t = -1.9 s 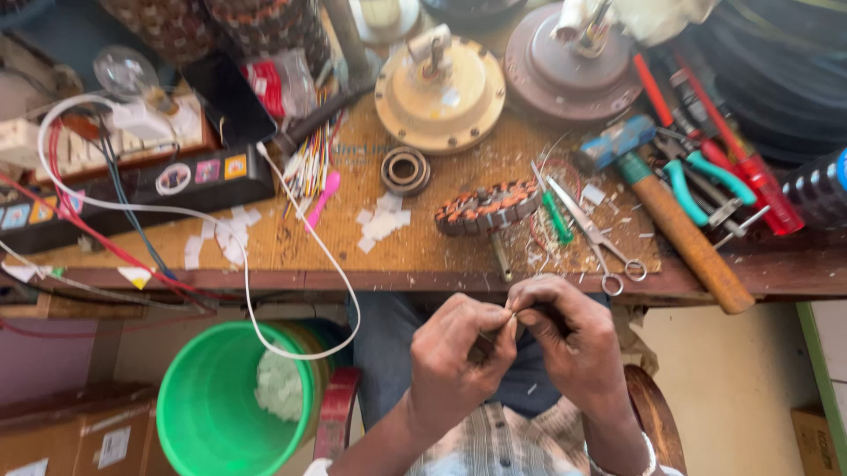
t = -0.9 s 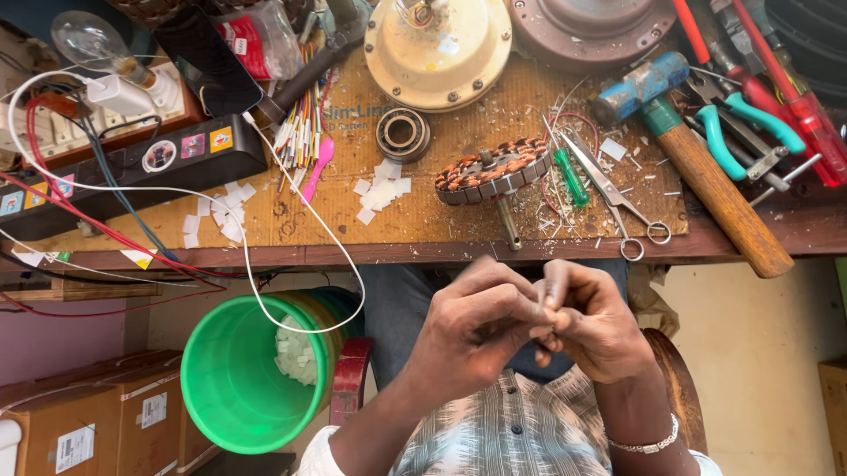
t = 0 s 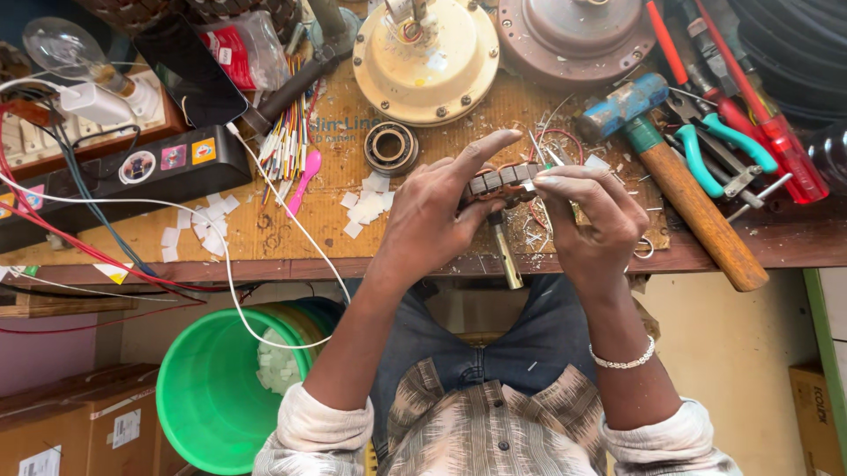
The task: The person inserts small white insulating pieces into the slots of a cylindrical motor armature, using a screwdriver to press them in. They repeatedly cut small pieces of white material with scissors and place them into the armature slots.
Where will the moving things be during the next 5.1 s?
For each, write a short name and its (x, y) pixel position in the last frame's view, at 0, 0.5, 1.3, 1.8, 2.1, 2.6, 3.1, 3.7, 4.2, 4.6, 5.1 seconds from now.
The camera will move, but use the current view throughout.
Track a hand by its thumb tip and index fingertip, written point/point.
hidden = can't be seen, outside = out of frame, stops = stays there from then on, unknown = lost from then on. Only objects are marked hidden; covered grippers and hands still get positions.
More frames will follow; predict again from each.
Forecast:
copper-wound motor armature: (491, 186) (480, 184) (486, 183) (488, 185) (487, 185) (484, 187) (487, 196) (490, 193) (494, 198) (493, 228) (482, 230)
small white insulating piece: (529, 186) (511, 189) (518, 186) (529, 187) (519, 190) (516, 184) (507, 203) (511, 200) (515, 204) (513, 244) (500, 256)
left hand: (496, 208)/(511, 124) (495, 201)/(506, 150) (504, 200)/(513, 154) (499, 204)/(510, 159) (500, 203)/(511, 158) (510, 208)/(517, 148) (500, 217)/(506, 173) (509, 211)/(504, 175) (503, 224)/(503, 185) (507, 258)/(499, 201) (504, 259)/(480, 221)
right hand: (537, 182)/(542, 175) (524, 183)/(521, 179) (534, 182)/(532, 177) (540, 181)/(541, 177) (534, 186)/(531, 185) (524, 190)/(528, 176) (517, 210)/(518, 199) (526, 209)/(517, 198) (518, 209)/(510, 202) (507, 251)/(512, 201) (502, 260)/(501, 214)

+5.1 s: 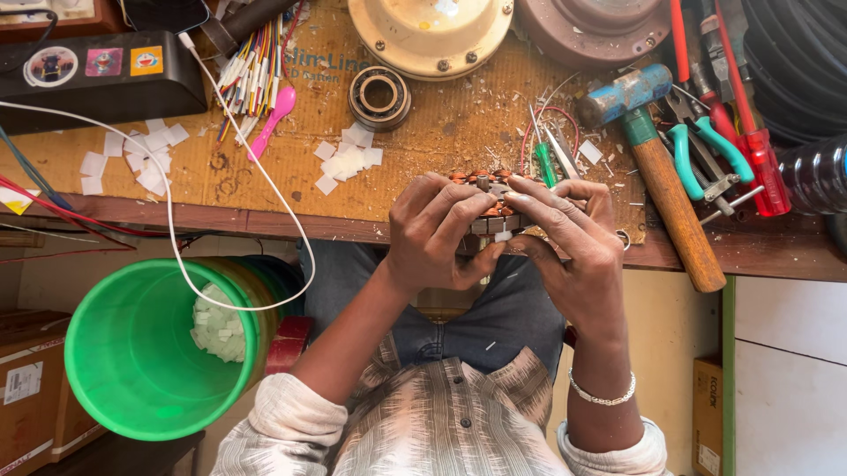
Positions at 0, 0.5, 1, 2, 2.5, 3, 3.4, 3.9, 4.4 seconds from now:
copper-wound motor armature: (487, 205) (486, 206) (488, 207) (490, 214) (490, 206) (502, 206) (485, 176) (492, 184) (456, 179)
small green screwdriver: (543, 159) (543, 159) (543, 159) (543, 159) (543, 159) (541, 157) (638, 184) (564, 152) (572, 224)
left hand: (505, 240)/(488, 195) (506, 242)/(484, 198) (508, 243)/(483, 206) (517, 255)/(503, 223) (526, 242)/(497, 216) (529, 257)/(532, 208) (524, 205)/(467, 131) (500, 258)/(523, 127) (517, 225)/(452, 130)
right hand: (503, 241)/(513, 191) (501, 242)/(512, 196) (499, 242)/(512, 204) (515, 249)/(520, 216) (560, 235)/(559, 203) (538, 174)/(549, 134) (620, 186)/(664, 152) (552, 172)/(589, 116) (553, 224)/(563, 202)

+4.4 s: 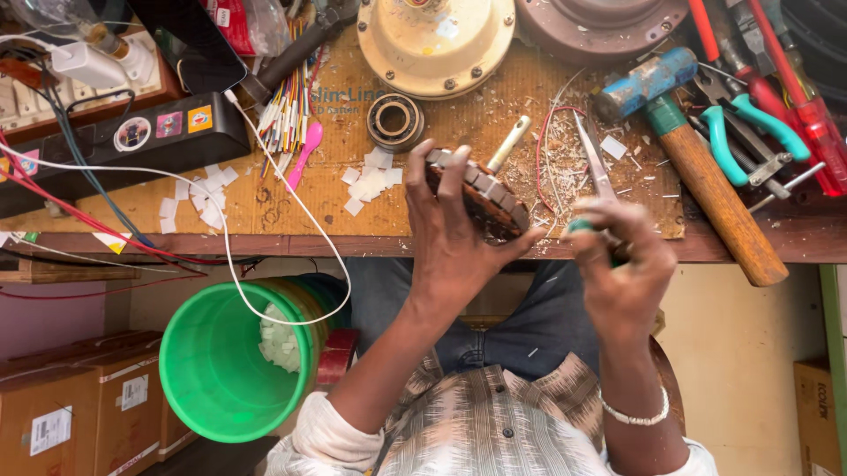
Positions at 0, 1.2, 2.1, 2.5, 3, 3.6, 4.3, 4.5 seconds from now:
copper-wound motor armature: (478, 193) (515, 194) (522, 200) (519, 203) (519, 164) (514, 181) stops
small green screwdriver: (585, 230) (581, 259) (611, 148) stops
steel scissors: (602, 182) (602, 182) (602, 182) (602, 182) (602, 182) (602, 182) (618, 222) (605, 244)
small white insulating piece: hidden hidden hidden hidden hidden hidden (382, 272) (422, 282)
left hand: (540, 233)/(459, 151) (580, 230)/(500, 152) (520, 269)/(552, 166) (519, 245)/(537, 168) (332, 201)/(317, 181) (370, 259)/(334, 218) (379, 276)/(365, 252) (416, 286)/(418, 274)
right hand: (574, 230)/(585, 207) (559, 248)/(575, 221) (583, 201)/(615, 136) (552, 209)/(541, 163) (535, 188)/(564, 164) (655, 233)/(667, 228) (635, 285)/(657, 247) (637, 297)/(665, 246)

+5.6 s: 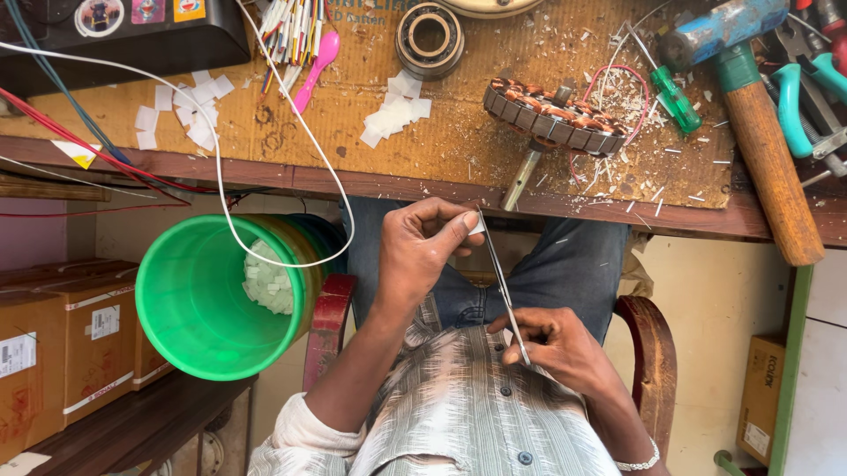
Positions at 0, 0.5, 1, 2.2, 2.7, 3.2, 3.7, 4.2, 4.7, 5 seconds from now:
steel scissors: (504, 291) (509, 293) (520, 292) (518, 296) (518, 290) (642, 271) (711, 150) (701, 151) stops
small white insulating piece: (476, 225) (486, 235) (506, 252) (508, 235) (505, 230) (490, 213) (517, 240) (541, 244) (538, 248) (526, 245)
left hand: (472, 216)/(475, 218) (481, 227)/(485, 227) (500, 244)/(505, 239) (500, 232)/(501, 223) (500, 228)/(500, 220) (479, 218)/(484, 183) (504, 239)/(508, 234) (534, 248)/(533, 240) (526, 252)/(528, 251) (521, 245)/(518, 243)
right hand: (502, 360)/(497, 333) (509, 368)/(498, 336) (510, 366)/(505, 325) (504, 367)/(491, 315) (503, 362)/(495, 322) (614, 310)/(619, 271) (763, 186)/(770, 148) (545, 254)/(551, 239) (546, 260)/(557, 252) (534, 255)/(543, 237)

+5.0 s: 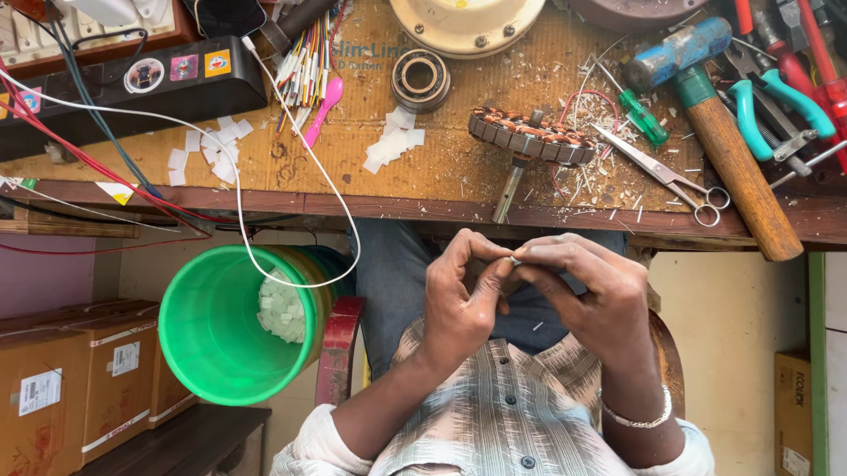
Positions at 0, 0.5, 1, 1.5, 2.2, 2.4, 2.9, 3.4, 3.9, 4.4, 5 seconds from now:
small white insulating piece: (513, 260) (538, 253) (585, 226) (579, 245) (571, 267) (562, 264) (565, 249) (566, 297) (576, 290) (611, 247) (590, 133)
left hand: (510, 261)/(507, 259) (538, 254)/(531, 242) (547, 260)/(543, 246) (558, 276)/(556, 265) (558, 287)/(555, 285) (547, 278)/(537, 274) (562, 272)/(553, 265) (567, 337)/(571, 305) (581, 312)/(577, 295) (539, 152)/(614, 73) (558, 155)/(593, 84)
right hand: (521, 269)/(527, 251) (553, 242)/(556, 234) (592, 217)/(579, 202) (582, 222)/(588, 208) (584, 259)/(582, 246) (570, 263)/(574, 242) (570, 244)/(571, 232) (573, 278)/(571, 272) (580, 285)/(565, 277) (620, 244)/(628, 238) (604, 132)/(610, 125)

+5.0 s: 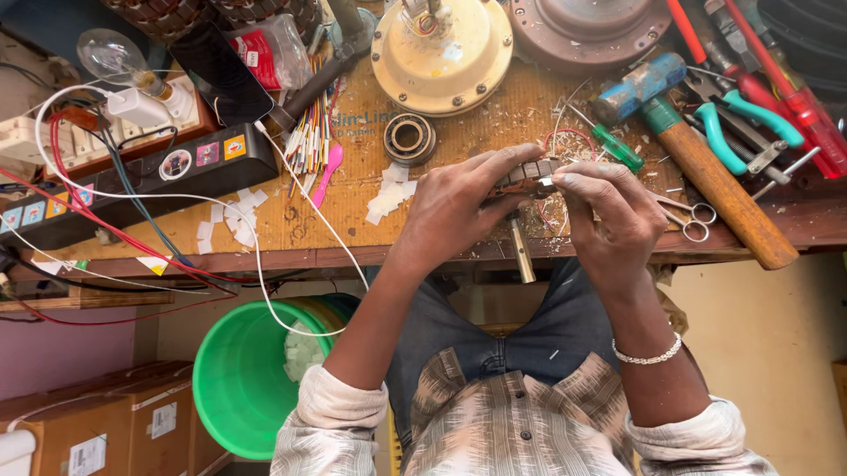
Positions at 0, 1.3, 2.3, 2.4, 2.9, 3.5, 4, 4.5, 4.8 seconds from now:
copper-wound motor armature: (510, 181) (506, 190) (514, 184) (513, 182) (524, 210) (509, 179) (501, 183) (508, 179) (507, 173)
small white insulating piece: (547, 182) (523, 193) (530, 186) (531, 185) (583, 148) (494, 102) (535, 152) (533, 182) (527, 174)
left hand: (524, 203)/(540, 145) (515, 204)/(535, 157) (523, 197)/(533, 159) (525, 197)/(532, 159) (536, 229)/(554, 185) (521, 185)/(517, 151) (506, 194)/(508, 157) (515, 195)/(520, 158) (521, 187)/(515, 158)
right hand: (559, 180)/(560, 175) (536, 199)/(536, 183) (544, 196)/(538, 187) (544, 196)/(539, 186) (587, 147)/(600, 145) (502, 101)/(510, 91) (533, 143)/(545, 133) (544, 175)/(546, 174) (538, 178)/(540, 168)

